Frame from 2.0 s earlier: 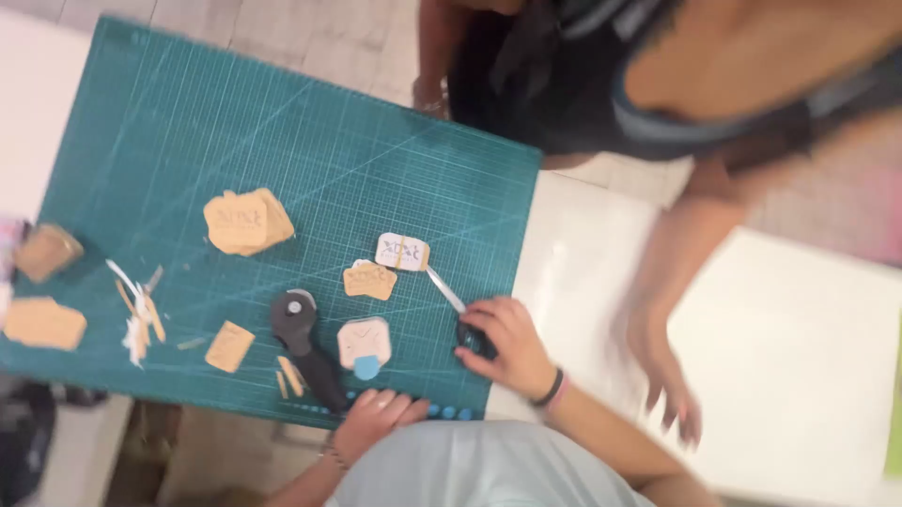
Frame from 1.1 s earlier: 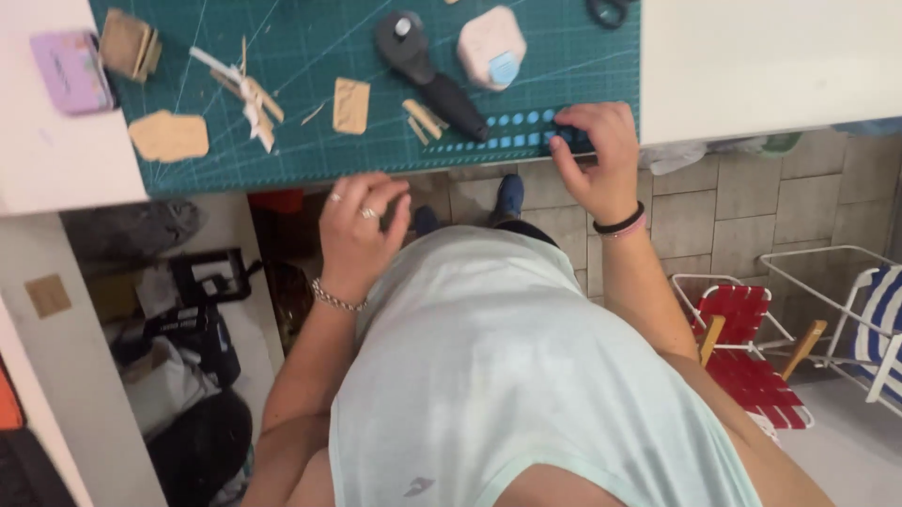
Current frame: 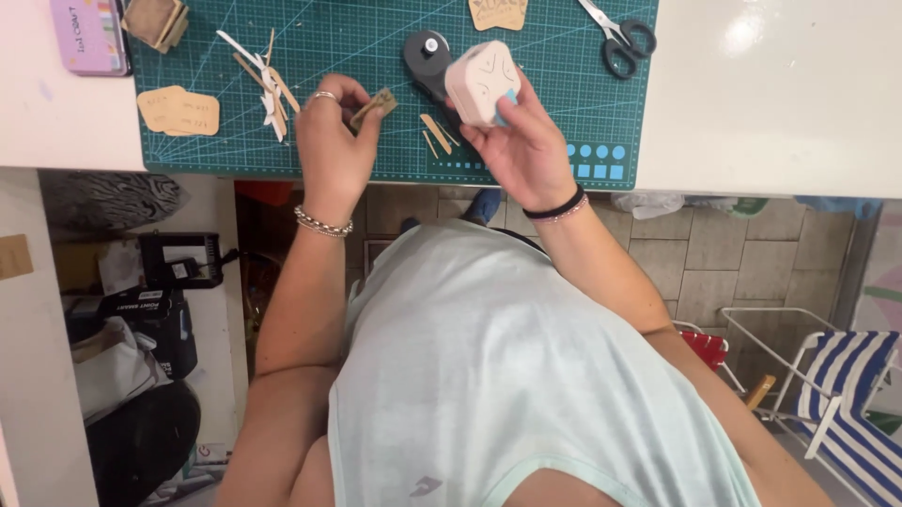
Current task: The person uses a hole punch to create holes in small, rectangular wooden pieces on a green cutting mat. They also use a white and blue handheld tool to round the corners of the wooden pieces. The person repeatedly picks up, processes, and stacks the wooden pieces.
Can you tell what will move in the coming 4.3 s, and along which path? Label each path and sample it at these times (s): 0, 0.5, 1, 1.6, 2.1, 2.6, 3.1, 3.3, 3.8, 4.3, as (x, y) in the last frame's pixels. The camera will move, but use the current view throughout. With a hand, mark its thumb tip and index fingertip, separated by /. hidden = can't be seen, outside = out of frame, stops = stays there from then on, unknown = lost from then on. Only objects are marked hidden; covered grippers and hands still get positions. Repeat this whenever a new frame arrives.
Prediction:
white and blue corner punch: (483, 83) (457, 81) (433, 90) (525, 42) (535, 50) (561, 62) (567, 69) (563, 69) (549, 66) (552, 52)
small tan printed tag: (374, 108) (392, 112) (389, 118) (457, 81) (489, 59) (507, 77) (514, 81) (514, 82) (505, 79) (493, 72)
left hand: (378, 109)/(370, 105) (396, 114)/(374, 115) (399, 123)/(378, 120) (460, 88)/(433, 67) (498, 56)/(476, 28) (519, 73)/(501, 44) (519, 78)/(506, 51) (521, 82)/(507, 55) (514, 75)/(496, 48) (494, 65)/(470, 39)
right hand: (500, 102)/(493, 57) (463, 114)/(477, 51) (440, 126)/(456, 49) (531, 81)/(557, 17) (537, 83)/(574, 1) (560, 94)/(593, 20) (563, 105)/(594, 28) (561, 105)/(589, 30) (545, 96)/(576, 26) (561, 81)/(589, 16)

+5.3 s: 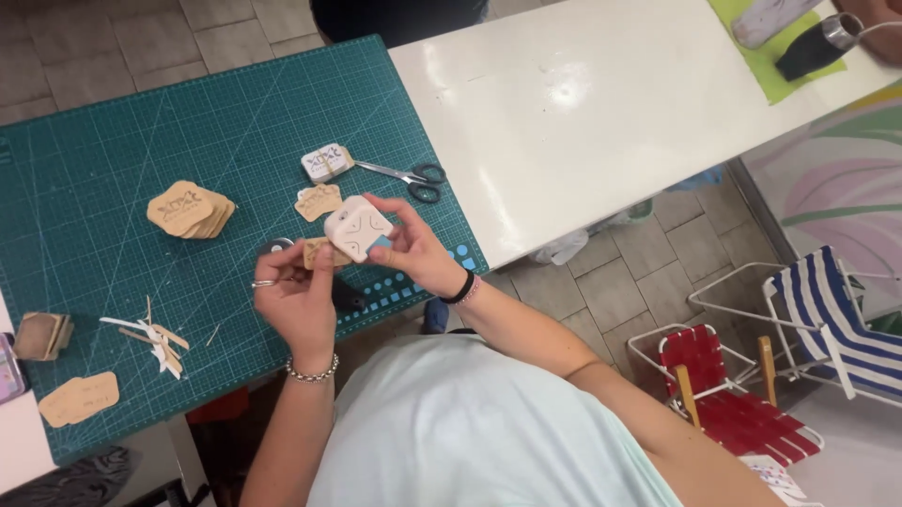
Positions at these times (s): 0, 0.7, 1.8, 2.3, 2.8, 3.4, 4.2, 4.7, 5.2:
white and blue corner punch: (358, 228) (359, 229) (378, 231) (357, 237) (381, 232) (417, 214) (403, 232) (404, 234) (408, 221)
small tan printed tag: (326, 253) (331, 258) (285, 279) (306, 271) (329, 278) (162, 354) (318, 198) stops
left hand: (323, 248)/(297, 244) (342, 270)/(308, 241) (297, 280)/(273, 276) (314, 267)/(300, 267) (340, 272)/(322, 266) (159, 358)/(138, 354) (325, 216)/(309, 190) (276, 208)/(253, 189) (218, 218)/(183, 181)
right hand: (369, 250)/(369, 194) (370, 251)/(362, 198) (386, 253)/(384, 209) (364, 263)/(366, 207) (381, 257)/(386, 205) (422, 231)/(427, 192) (411, 246)/(409, 207) (412, 247)/(409, 209) (414, 236)/(422, 195)

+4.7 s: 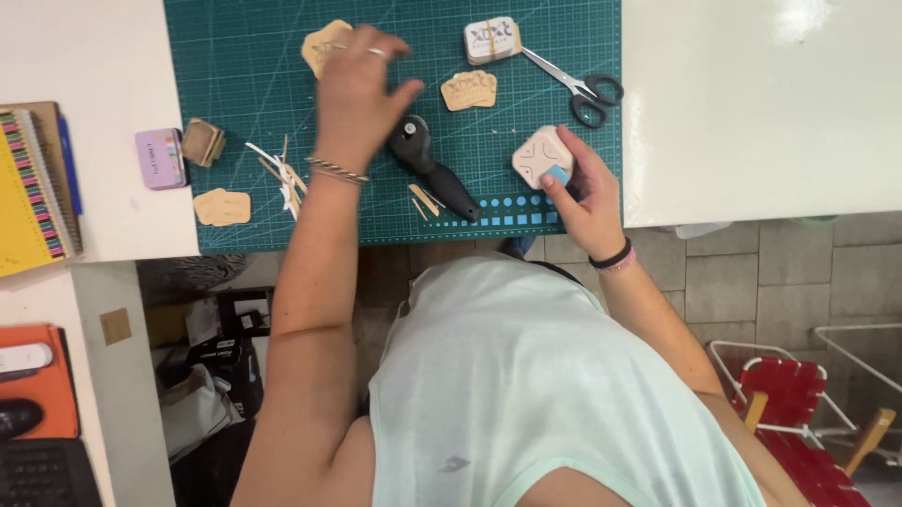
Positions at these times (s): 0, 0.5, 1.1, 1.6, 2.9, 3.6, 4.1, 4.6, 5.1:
white and blue corner punch: (543, 158) (551, 142) (556, 137) (555, 141) (564, 131) stops
black rotary cutter: (430, 166) (430, 166) (430, 166) (430, 166) (603, 99) (623, 112) (628, 114) (599, 127) (547, 171)
tan printed tag with rounded corners: (327, 48) (342, 46) (325, 43) (351, 164) (499, 181) (524, 181) (539, 139) (390, 141) (486, 148)
small bunch of tan offcut strips: (423, 201) (423, 201) (423, 201) (423, 201) (429, 183) (324, 148) stops
left hand: (420, 83)/(405, 54) (362, 76)/(340, 23) (350, 68)/(330, 0) (371, 168)/(368, 140) (515, 204)/(488, 152) (543, 215)/(523, 149) (556, 162)/(526, 115) (412, 161)/(360, 130) (497, 180)/(463, 139)
right hand: (547, 177)/(562, 131) (552, 163)/(582, 118) (544, 163)/(593, 121) (543, 168)/(588, 127) (589, 126)/(573, 120) (608, 141)/(591, 135) (610, 140)/(594, 136) (586, 162)/(572, 146) (550, 192)/(565, 161)

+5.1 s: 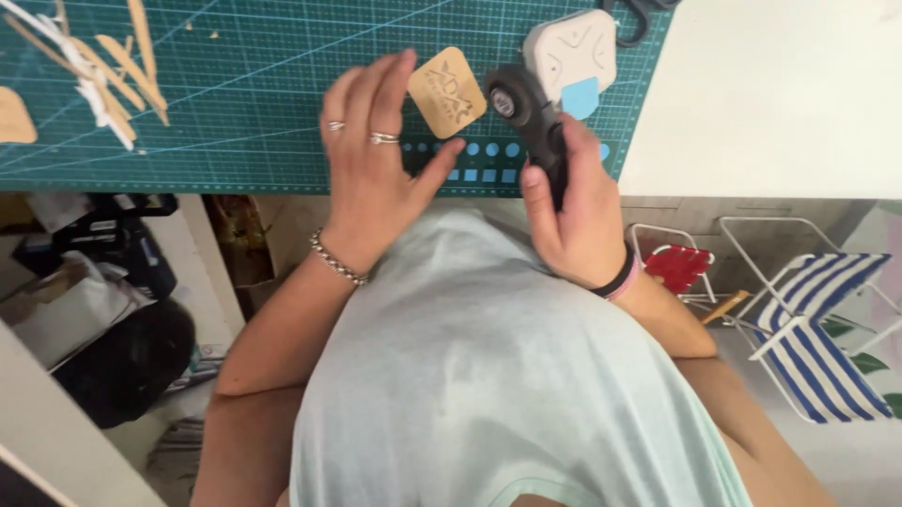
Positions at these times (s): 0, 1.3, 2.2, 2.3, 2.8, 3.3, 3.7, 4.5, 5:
black rotary cutter: (533, 127) (519, 142) (520, 128) (518, 126) (515, 121) (508, 109) (504, 100) (485, 72) (489, 63)
left hand: (459, 136)/(410, 59) (457, 113)/(425, 66) (453, 101)/(423, 63) (452, 100)/(424, 65) (450, 109)/(423, 71) (449, 112)/(419, 70) (447, 111)/(419, 72) (447, 113)/(419, 75) (443, 122)/(416, 75)
right hand: (534, 174)/(562, 117) (518, 178)/(545, 138) (516, 172)/(558, 156) (515, 172)/(553, 161) (513, 167)/(552, 157) (508, 155)/(547, 148) (506, 146)/(547, 129) (492, 117)/(528, 107) (481, 90)/(523, 41)

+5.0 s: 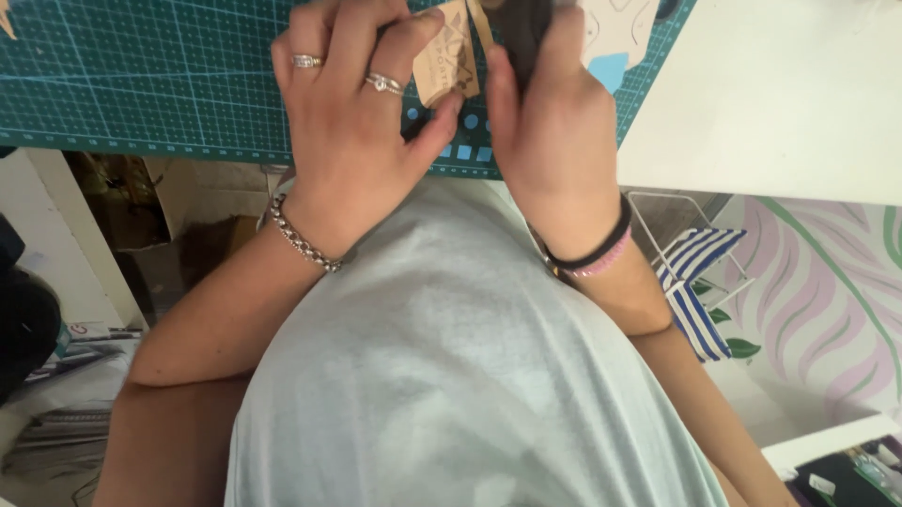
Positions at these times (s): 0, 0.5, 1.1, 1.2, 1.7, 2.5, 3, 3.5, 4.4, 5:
black rotary cutter: (521, 28) (556, 82) (506, 91) (506, 90) (501, 81) (486, 44) (521, 39) (510, 85) (495, 137) (481, 134)
tan printed tag with rounded corners: (445, 56) (416, 43) (411, 45) (410, 44) (401, 34) (394, 35) (390, 57) (401, 62) (408, 80) (404, 80)
left hand: (452, 92)/(433, 29) (422, 61)/(401, 1) (418, 63)/(397, 13) (414, 62)/(394, 15) (405, 51)/(401, 10) (396, 55)/(389, 14) (383, 80)/(396, 35) (400, 104)/(356, 22) (407, 112)/(384, 38) (409, 108)/(372, 46)
right hand: (499, 59)/(557, 6) (539, 128)/(573, 127) (500, 136)/(527, 126) (497, 134)/(526, 129) (490, 130)/(532, 130) (480, 96)/(523, 94) (495, 71)/(545, 46) (501, 134)/(535, 119) (488, 178)/(521, 164) (473, 177)/(511, 166)

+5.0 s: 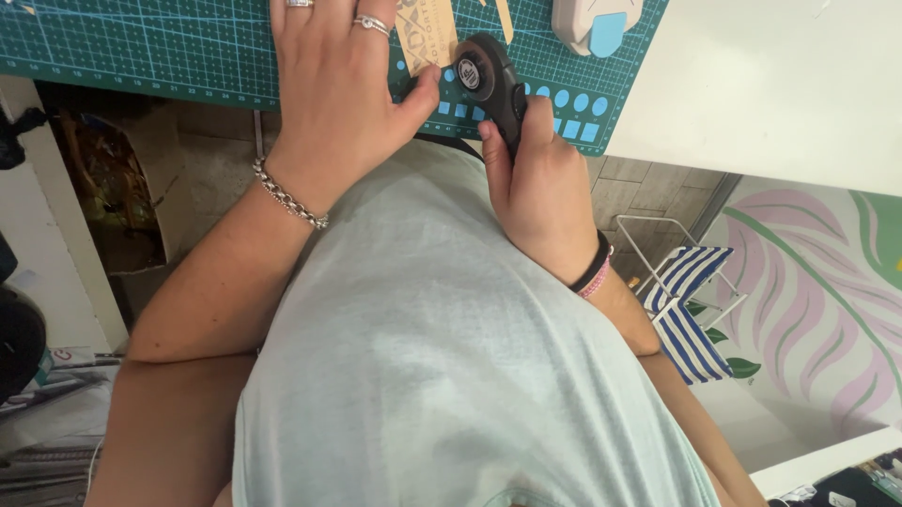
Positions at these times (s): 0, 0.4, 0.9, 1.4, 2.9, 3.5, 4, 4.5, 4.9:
white and blue corner punch: (596, 20) (596, 20) (596, 20) (596, 20) (596, 20) (596, 20) (596, 20) outside outside
black rotary cutter: (493, 89) (493, 86) (488, 83) (485, 63) (516, 70) (739, 37) (727, 35) (761, 74) (761, 74)
tan printed tag with rounded corners: (426, 31) (425, 28) (424, 15) (417, 11) (424, 54) (430, 53) (439, 25) outside outside
left hand: (427, 62)/outside (431, 63)/outside (422, 50)/outside (415, 48)/outside (404, 71)/(421, 15) (422, 92)/(411, 14) (423, 35)/outside (446, 8)/outside (437, 14)/outside
right hand: (487, 129)/(521, 121) (483, 127)/(525, 120) (479, 128)/(525, 122) (479, 113)/(521, 112) (508, 111)/(541, 105) (704, 77)/(776, 38) (701, 78)/(755, 39) (565, 37)/outside (559, 31)/outside

